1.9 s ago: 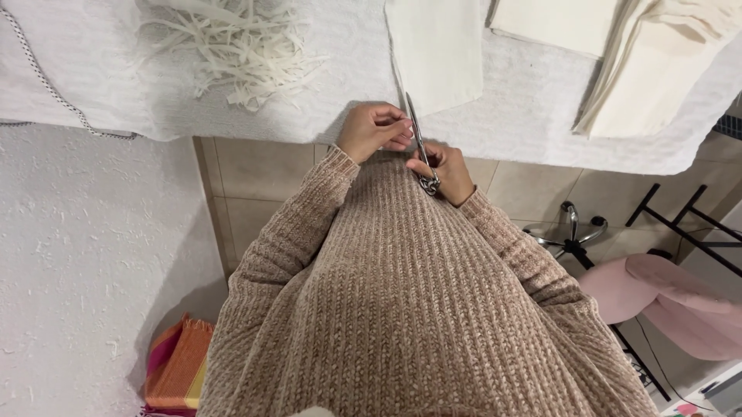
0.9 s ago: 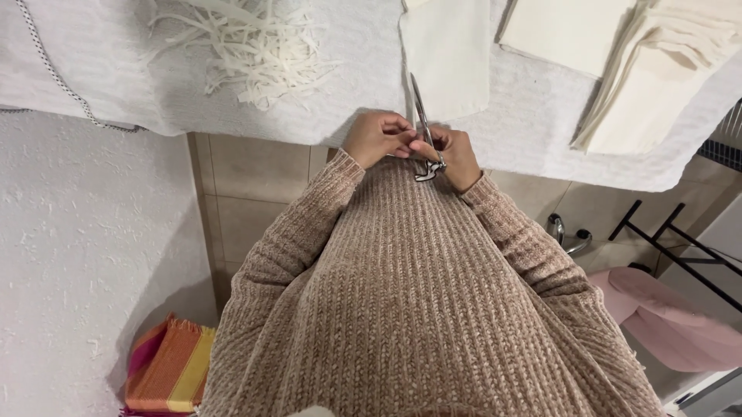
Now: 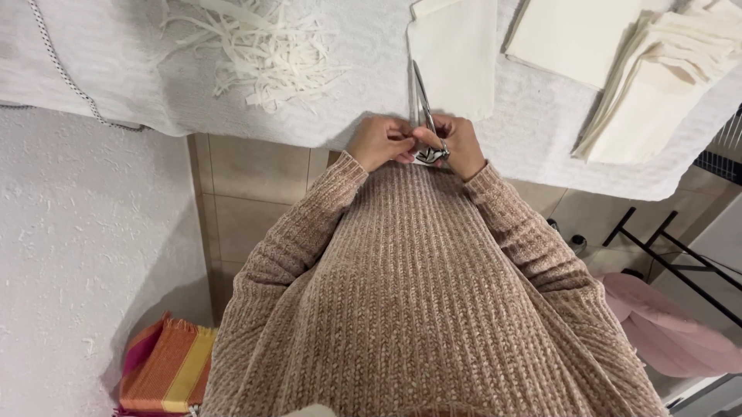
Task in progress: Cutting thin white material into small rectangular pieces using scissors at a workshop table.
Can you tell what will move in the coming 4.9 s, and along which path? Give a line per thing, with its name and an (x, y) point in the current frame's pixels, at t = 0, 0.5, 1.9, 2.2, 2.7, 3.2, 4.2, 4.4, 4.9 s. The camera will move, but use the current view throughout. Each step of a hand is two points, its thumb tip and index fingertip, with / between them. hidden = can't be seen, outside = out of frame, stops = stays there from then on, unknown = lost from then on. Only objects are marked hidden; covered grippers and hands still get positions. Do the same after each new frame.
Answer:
metal scissors: (428, 112) (427, 95) (515, 111) (511, 101) (500, 109) stops
white fabric pouch: (454, 58) (457, 55) (437, 49) (431, 33) outside outside outside outside outside
left hand: (412, 140)/(410, 133) (414, 146)/(410, 140) (289, 74)/(275, 39) outside outside outside outside outside outside
right hand: (414, 124)/(424, 134) (413, 109)/(423, 121) (520, 143)/(535, 109) (537, 114)/(553, 97) outside outside outside outside outside

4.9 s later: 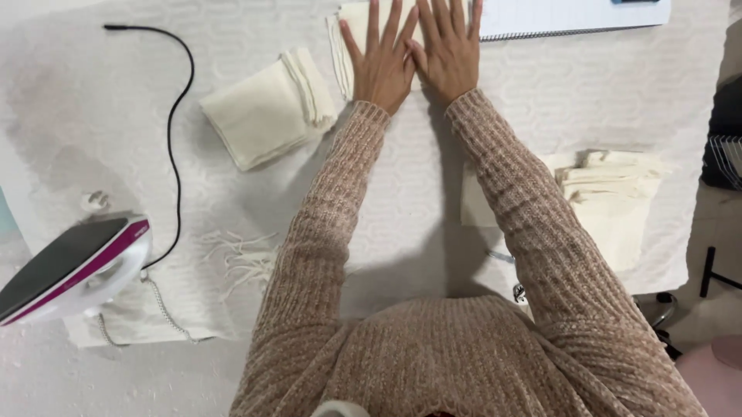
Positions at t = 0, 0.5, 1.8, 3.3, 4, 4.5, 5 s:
small stack of hemmed fabric pouches: (268, 110) (284, 103) (390, 46) (420, 53) (414, 47) (425, 57) (362, 82)
left hand: (420, 46)/(417, 10) (273, 79)/(244, 40) (343, 42)/(327, 23) (456, 39)/(451, 23) (432, 39)/(433, 6) (436, 35)/outside (365, 77)/(350, 62)
right hand: (405, 40)/outside (327, 62)/(345, 22) (453, 27)/(461, 18) (439, 53)/(480, 15) (460, 24)/(477, 16) (454, 40)/(477, 23) (392, 103)/(402, 75)

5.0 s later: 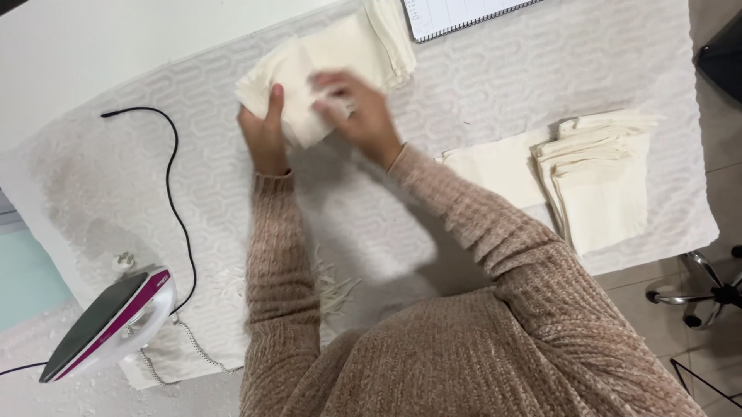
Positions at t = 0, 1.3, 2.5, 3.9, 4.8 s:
metal scissors: hidden hidden (537, 282) (562, 235) (473, 235)
white fabric pouch: hidden hidden (449, 189) (475, 258) (451, 267)
small stack of hemmed fabric pouches: (292, 93) (351, 78) (351, 78) hidden hidden
flat stack of white fabric pieces: (496, 171) (496, 171) (458, 203) (443, 215) hidden
left hand: (283, 86)/(273, 78) (382, 99)/(373, 62) (417, 194)/(401, 175) (441, 240)/(441, 232) (418, 263)/(398, 257)
right hand: (315, 103)/(317, 77) (444, 54)/(449, 38) (535, 289)/(535, 285) (521, 248)/(536, 255) (469, 229)/(459, 216)

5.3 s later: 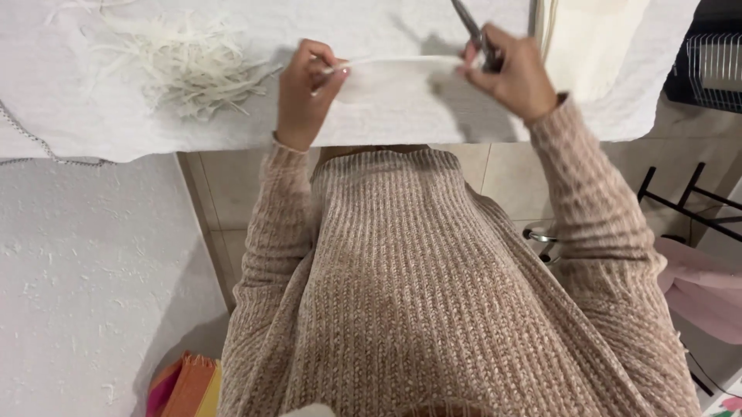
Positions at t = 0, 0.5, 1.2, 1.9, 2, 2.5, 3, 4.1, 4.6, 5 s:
metal scissors: (477, 35) (461, 92) (392, 154) (386, 146) (385, 143) (384, 144) (379, 135) (376, 114) (374, 109) (370, 96)
white fabric pouch: (400, 70) (383, 68) (362, 65) (369, 69) (370, 68) (371, 66) (372, 66) (377, 59) (382, 57) (383, 54)
thin white fabric strip: hidden hidden hidden hidden hidden hidden (343, 95) (351, 92) (354, 91) (354, 85)
right hand: (460, 62)/(464, 53) (441, 96)/(450, 95) (389, 176)/(394, 167) (382, 167)/(389, 159) (380, 165)/(388, 158) (374, 164)/(387, 162) (368, 150)/(380, 151) (365, 131)/(378, 133) (362, 124)/(376, 127) (359, 114)/(373, 117)

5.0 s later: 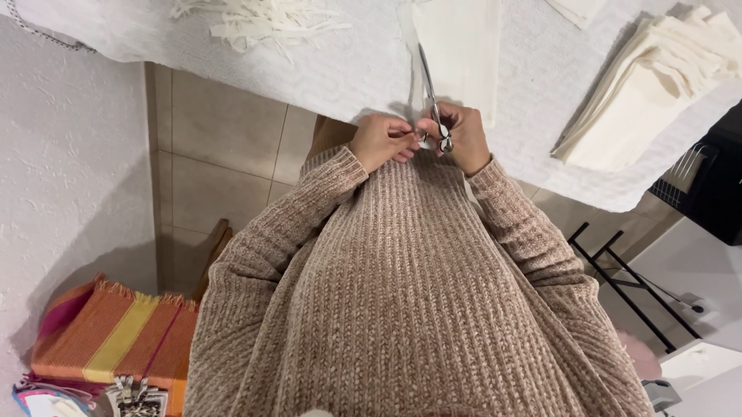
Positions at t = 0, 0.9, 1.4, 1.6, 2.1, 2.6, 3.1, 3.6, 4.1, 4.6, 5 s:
metal scissors: (434, 101) (430, 66) (519, 89) (519, 116) (522, 117) (498, 84) (400, 141) (398, 144) (400, 137) (402, 127) (403, 121)
white fabric pouch: (459, 60) (461, 56) (464, 66) (464, 66) (464, 72) (464, 59) (469, 69) stops
thin white fabric strip: (416, 81) (413, 78) (336, 44) hidden hidden hidden hidden hidden hidden hidden hidden
left hand: (415, 138)/(411, 131) (418, 147)/(416, 142) (309, 60)/(305, 59) outside (433, 28)/(429, 16) (396, 78)/(400, 77) (395, 103)/(391, 100) (394, 105)/(391, 105) (393, 107)/(390, 106) (390, 110)/(389, 106) (388, 114)/(387, 109)
right hand: (417, 115)/(429, 123) (412, 90)/(426, 97) (503, 93)/(505, 93) (494, 118)/(516, 117) (515, 113)/(515, 113) (485, 79)/(498, 78) (388, 159)/(392, 160) (380, 160)/(390, 163) (380, 154)/(390, 161) (382, 143)/(390, 153) (382, 137)/(390, 147)

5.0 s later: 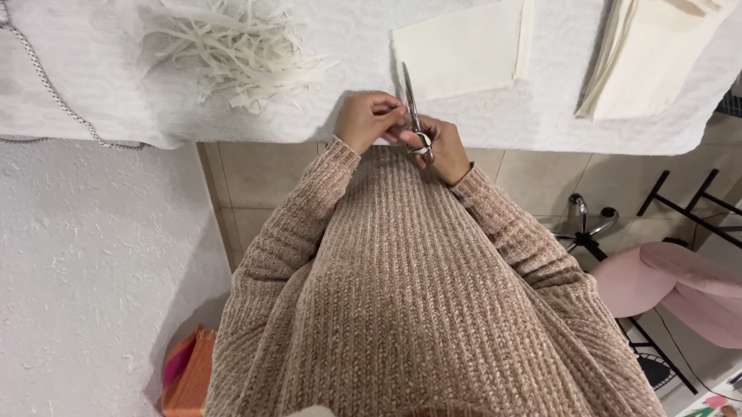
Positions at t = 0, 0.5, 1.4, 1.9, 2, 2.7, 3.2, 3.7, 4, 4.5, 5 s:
metal scissors: (414, 114) (413, 109) (409, 90) (408, 80) (407, 80) (392, 75) (543, 69) (478, 29) outside outside hidden
white fabric pouch: (464, 51) (463, 57) (460, 58) (462, 60) (459, 59) (436, 55) (436, 55) (425, 46) outside outside outside
thin white fabric strip: (400, 81) (400, 85) (395, 75) (396, 72) (392, 73) (357, 79) hidden hidden hidden hidden hidden
left hand: (401, 111)/(400, 107) (399, 115)/(399, 111) (397, 117)/(398, 114) (395, 123)/(397, 122) (391, 121)/(393, 118) (342, 121)/(343, 115) (365, 35)/(352, 3) (398, 41)/(395, 25) outside outside outside
right hand: (398, 134)/(409, 141) (396, 127)/(409, 136) (394, 109)/(412, 123) (393, 100)/(410, 114) (391, 101)/(409, 114) (381, 88)/(394, 96) (529, 61)/(526, 56) (453, 50)/outside outside outside unknown

